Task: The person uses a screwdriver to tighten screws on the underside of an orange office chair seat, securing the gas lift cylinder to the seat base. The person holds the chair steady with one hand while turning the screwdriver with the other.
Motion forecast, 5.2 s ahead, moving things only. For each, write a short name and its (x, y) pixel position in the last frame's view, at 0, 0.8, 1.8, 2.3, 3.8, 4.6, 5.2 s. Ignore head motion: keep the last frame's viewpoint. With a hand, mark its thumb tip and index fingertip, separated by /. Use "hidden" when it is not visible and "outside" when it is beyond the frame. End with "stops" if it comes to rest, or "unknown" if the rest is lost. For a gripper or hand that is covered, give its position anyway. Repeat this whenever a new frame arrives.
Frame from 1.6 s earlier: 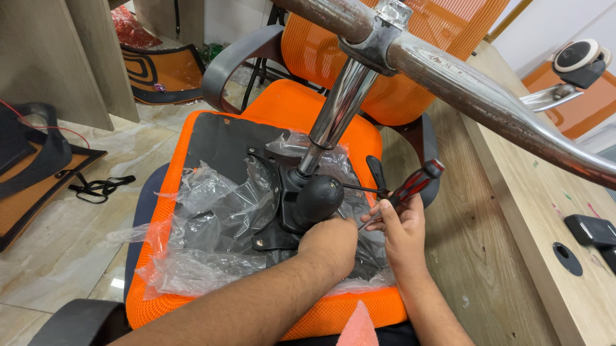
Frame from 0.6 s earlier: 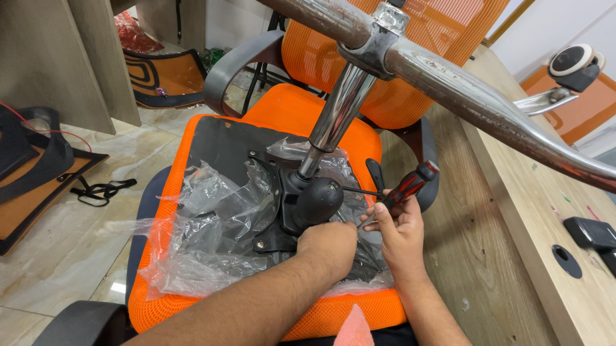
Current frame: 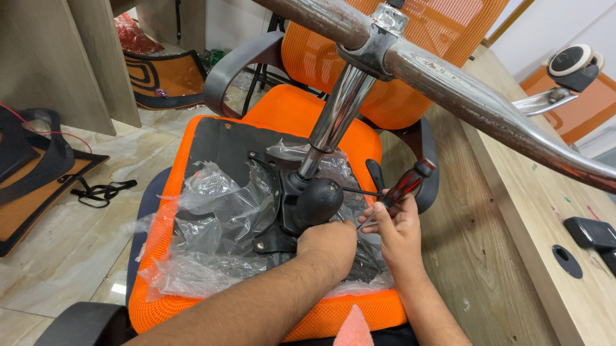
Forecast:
red and black screwdriver: (395, 195) (393, 195) (395, 198) (405, 212) (396, 201) (382, 193) (381, 190)
right hand: (378, 205)/(384, 192) (392, 203)/(383, 195) (382, 201)/(391, 188) (391, 201)/(402, 196) (397, 202)/(390, 189) (369, 206)/(375, 186) (371, 205)/(372, 184)

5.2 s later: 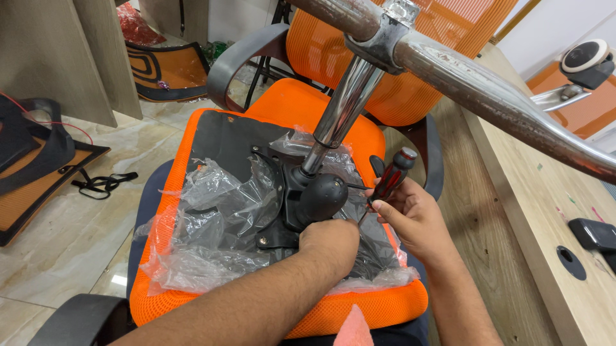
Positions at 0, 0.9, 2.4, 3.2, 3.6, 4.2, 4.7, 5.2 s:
red and black screwdriver: (386, 187) (400, 199) (402, 202) (402, 204) (394, 196) (398, 199) (404, 207) (406, 211)
right hand: (376, 203)/(377, 182) (377, 196)/(394, 189) (382, 193)/(389, 193) (386, 206)/(397, 193) (381, 213)/(388, 191) (377, 198)/(385, 198) (383, 199)/(391, 201) (381, 201)/(389, 203)

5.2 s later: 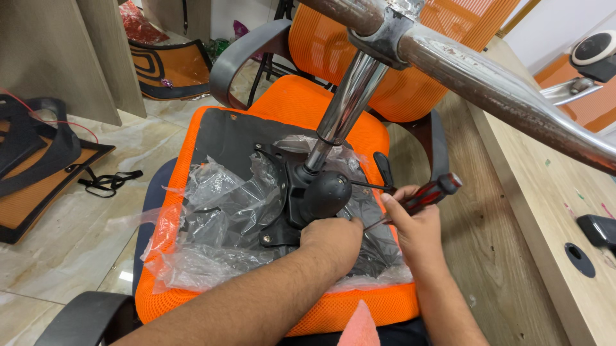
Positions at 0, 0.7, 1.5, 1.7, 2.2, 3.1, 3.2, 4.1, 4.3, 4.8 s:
red and black screwdriver: (411, 205) (405, 191) (393, 195) (403, 202) (412, 209) (398, 195) (397, 200) (400, 195) (408, 206) (407, 203)
right hand: (385, 195)/(394, 197) (387, 191)/(389, 189) (376, 212)/(381, 198) (380, 203)/(381, 202) (391, 199)/(397, 204) (389, 210)/(390, 194) (381, 216)/(387, 196) (389, 205)/(386, 190) (386, 196)/(393, 201) (387, 195)/(390, 202)

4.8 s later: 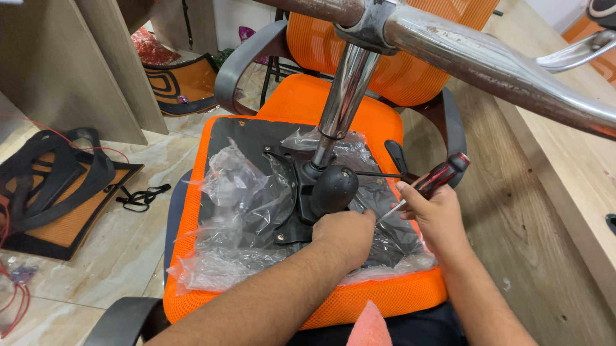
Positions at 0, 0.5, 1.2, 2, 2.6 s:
red and black screwdriver: (421, 189) (424, 191) (424, 192) (409, 184) (420, 192)
right hand: (400, 184)/(404, 191) (403, 185)/(413, 188) (404, 182)/(407, 188) (387, 201)/(391, 191) (391, 189)/(400, 192)

